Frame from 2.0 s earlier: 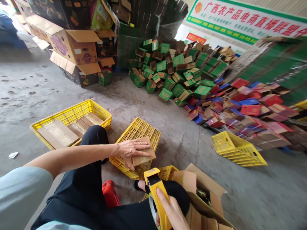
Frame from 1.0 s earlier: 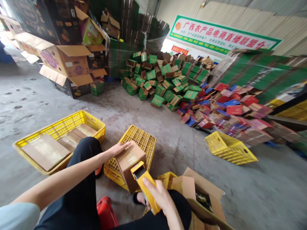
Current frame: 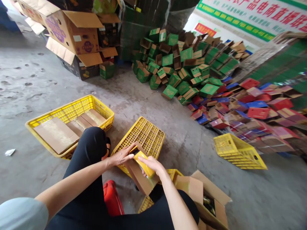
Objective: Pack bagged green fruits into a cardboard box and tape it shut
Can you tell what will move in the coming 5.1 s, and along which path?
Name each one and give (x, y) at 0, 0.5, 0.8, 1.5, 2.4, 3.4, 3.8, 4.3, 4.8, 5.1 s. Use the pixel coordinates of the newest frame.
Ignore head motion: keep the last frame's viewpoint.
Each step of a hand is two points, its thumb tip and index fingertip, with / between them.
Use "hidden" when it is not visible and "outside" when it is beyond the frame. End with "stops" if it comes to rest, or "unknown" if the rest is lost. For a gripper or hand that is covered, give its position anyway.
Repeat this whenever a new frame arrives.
small brown cardboard box: (141, 170) (140, 171) (141, 169) (140, 168) (142, 171) (134, 158) (135, 159) stops
yellow tape dispenser: (144, 164) (150, 172) (151, 174) (150, 174) (154, 182) (144, 166) (145, 168) (146, 168) (147, 170) (147, 171)
left hand: (134, 156)/(137, 143) (134, 163)/(137, 147) (134, 169)/(138, 150) (133, 176)/(142, 156) (135, 176)/(143, 158) (128, 167)/(138, 149) stops
right hand: (139, 157)/(140, 165) (147, 166)/(149, 176) (147, 167)/(149, 177) (147, 167)/(150, 177) (150, 175)/(154, 187) (142, 159)/(143, 169) stops

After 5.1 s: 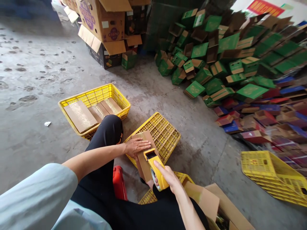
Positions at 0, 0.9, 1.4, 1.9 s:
small brown cardboard box: (145, 156) (146, 155) (146, 154) (144, 143)
yellow tape dispenser: (156, 169) (160, 180) (159, 179) (155, 164)
left hand: (139, 160)/(150, 146) (139, 160)/(150, 146) (142, 169)/(154, 157) (141, 157)/(152, 146)
right hand: (153, 161)/(155, 173) (156, 170)/(157, 183) (156, 167)/(155, 179) (154, 156)/(153, 166)

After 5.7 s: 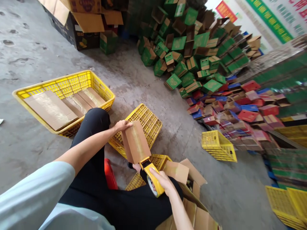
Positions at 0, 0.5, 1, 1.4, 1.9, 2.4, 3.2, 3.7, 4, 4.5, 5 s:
small brown cardboard box: (136, 142) (136, 143) (143, 151) (137, 147) (138, 151) (138, 155) (140, 153) (142, 149) (140, 146) (144, 146) (145, 147)
yellow tape dispenser: (153, 178) (159, 180) (172, 158) (159, 143) (160, 159) (161, 165) (162, 165) (162, 165) (161, 162) (160, 163) (164, 172)
left hand: (132, 124)/(131, 125) (131, 122)/(129, 125) (138, 129)/(140, 127) (146, 152)/(152, 125) (146, 154)/(156, 134) (144, 159)/(156, 137) (141, 160)/(157, 139) (137, 155)/(151, 134) (138, 153)/(150, 135) (136, 161)/(150, 142) (136, 161)/(151, 144)
right hand: (148, 166)/(150, 178) (157, 168)/(158, 181) (170, 147)/(172, 160) (157, 134)/(159, 146) (159, 151)/(160, 163) (161, 157)/(161, 168) (161, 157)/(161, 167) (160, 157)/(160, 166) (158, 155)/(159, 165) (159, 156)/(158, 165) (164, 166)/(160, 173)

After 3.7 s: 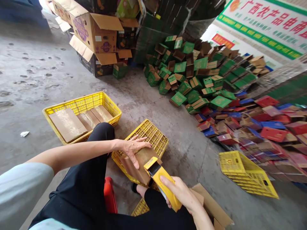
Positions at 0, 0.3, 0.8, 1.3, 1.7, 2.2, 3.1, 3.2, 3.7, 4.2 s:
small brown cardboard box: (142, 164) (140, 161) (144, 162) (146, 163) (145, 162) (145, 163) (148, 164) (148, 161) hidden hidden
yellow tape dispenser: (163, 184) (162, 181) (161, 181) (165, 194) (164, 195) (160, 194) (164, 206) (169, 217) (161, 206) (154, 198)
left hand: (136, 171)/(152, 149) (137, 168)/(151, 149) (136, 178)/(151, 157) (135, 178)/(151, 159) (137, 187)/(155, 166) (140, 187)/(156, 167) (141, 185)/(157, 168) (141, 184)/(157, 167) unknown
right hand: (160, 174)/(162, 186) (158, 171)/(160, 185) (159, 172)/(160, 185) (164, 185)/(162, 194) (162, 186)/(160, 197) (161, 188)/(155, 195) (166, 200)/(159, 209) (169, 208)/(159, 213) unknown

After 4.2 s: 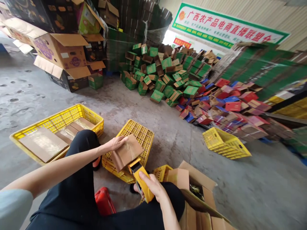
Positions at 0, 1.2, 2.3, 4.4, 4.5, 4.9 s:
yellow tape dispenser: (142, 181) (129, 154) (133, 161) hidden (139, 170) (140, 171)
right hand: (140, 171)/(140, 184) (124, 146)/(125, 154) (130, 155)/(132, 164) unknown

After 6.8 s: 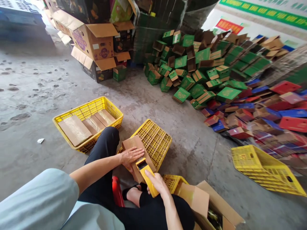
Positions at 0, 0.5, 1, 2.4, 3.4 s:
yellow tape dispenser: (148, 177) (148, 178) (148, 178) (150, 184) (149, 187)

